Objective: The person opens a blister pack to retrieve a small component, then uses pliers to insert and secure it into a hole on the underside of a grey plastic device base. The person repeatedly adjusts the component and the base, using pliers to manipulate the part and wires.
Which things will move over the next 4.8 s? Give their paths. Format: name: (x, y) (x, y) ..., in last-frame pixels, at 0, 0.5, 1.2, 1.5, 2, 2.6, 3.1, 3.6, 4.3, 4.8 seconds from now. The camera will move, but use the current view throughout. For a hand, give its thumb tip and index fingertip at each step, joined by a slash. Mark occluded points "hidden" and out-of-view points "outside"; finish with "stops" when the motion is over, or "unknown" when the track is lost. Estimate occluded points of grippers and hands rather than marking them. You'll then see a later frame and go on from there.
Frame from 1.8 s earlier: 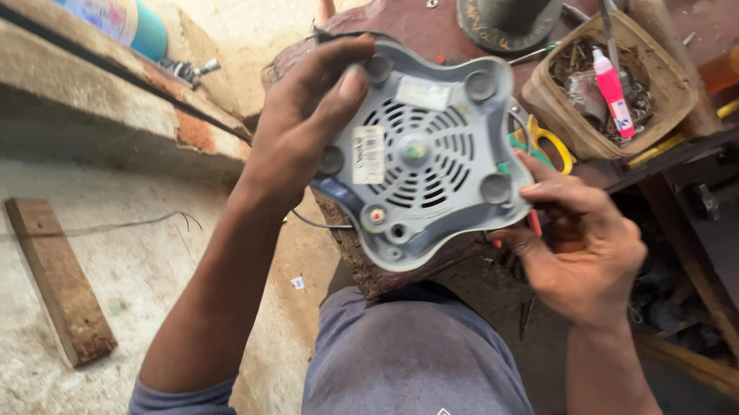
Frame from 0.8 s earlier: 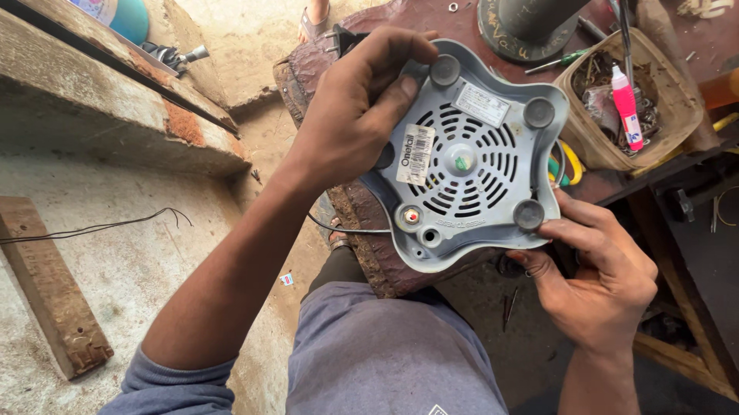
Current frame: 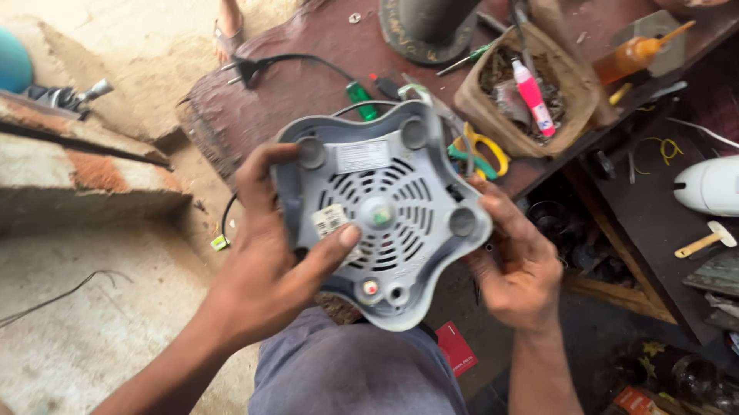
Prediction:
grey plastic appliance base: (376, 214) (378, 221) (380, 181) (382, 157) (394, 151) (388, 202) (350, 152) (394, 190) (389, 214) (387, 215)
teal-handled cutting pliers: (464, 156) (464, 156) (464, 156) (464, 156) (464, 156) (449, 159) hidden hidden (422, 99) (422, 99)
left hand: (352, 226)/(291, 141) (374, 188)/(352, 117) (373, 195)/(335, 122) (364, 161)/(353, 120) (413, 167)/(378, 109) (394, 193)/(356, 119) (368, 164)/(338, 93) (394, 151)/(366, 82) (415, 156)/(384, 89) (420, 151)/(381, 83)
right hand: (462, 250)/(492, 200) (463, 262)/(486, 215) (504, 201)/(500, 161) (504, 196)/(482, 181) (486, 204)/(458, 188) (475, 173)/(473, 147) (402, 176)/(423, 133) (393, 134)/(404, 127) (484, 175)/(490, 159) (476, 185)/(482, 171)

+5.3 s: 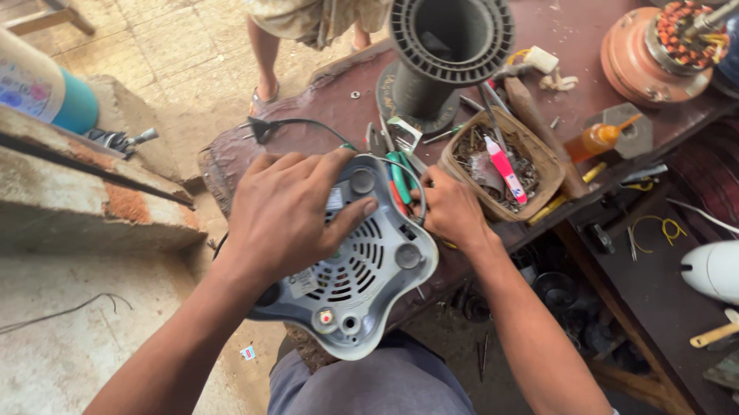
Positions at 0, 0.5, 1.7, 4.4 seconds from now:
grey plastic appliance base: (337, 256) (329, 258) (345, 255) (355, 198)
right hand: (415, 206)/(417, 196) (443, 270)/(443, 251) (428, 258)/(425, 241) unknown

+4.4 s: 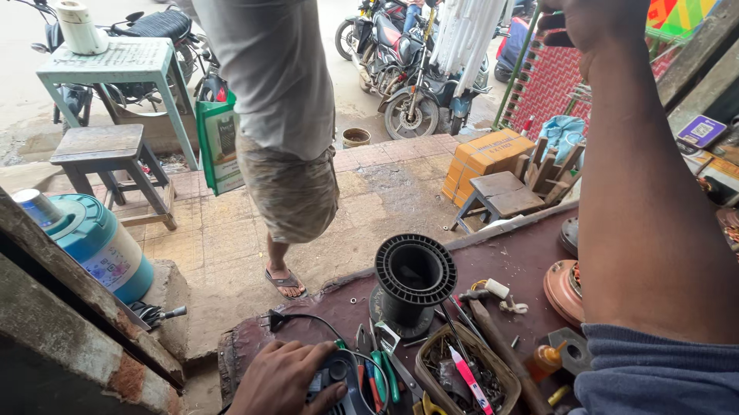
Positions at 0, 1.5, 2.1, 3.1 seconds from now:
grey plastic appliance base: (329, 390) (324, 413) outside outside
right hand: outside (529, 73)/(529, 72) outside outside

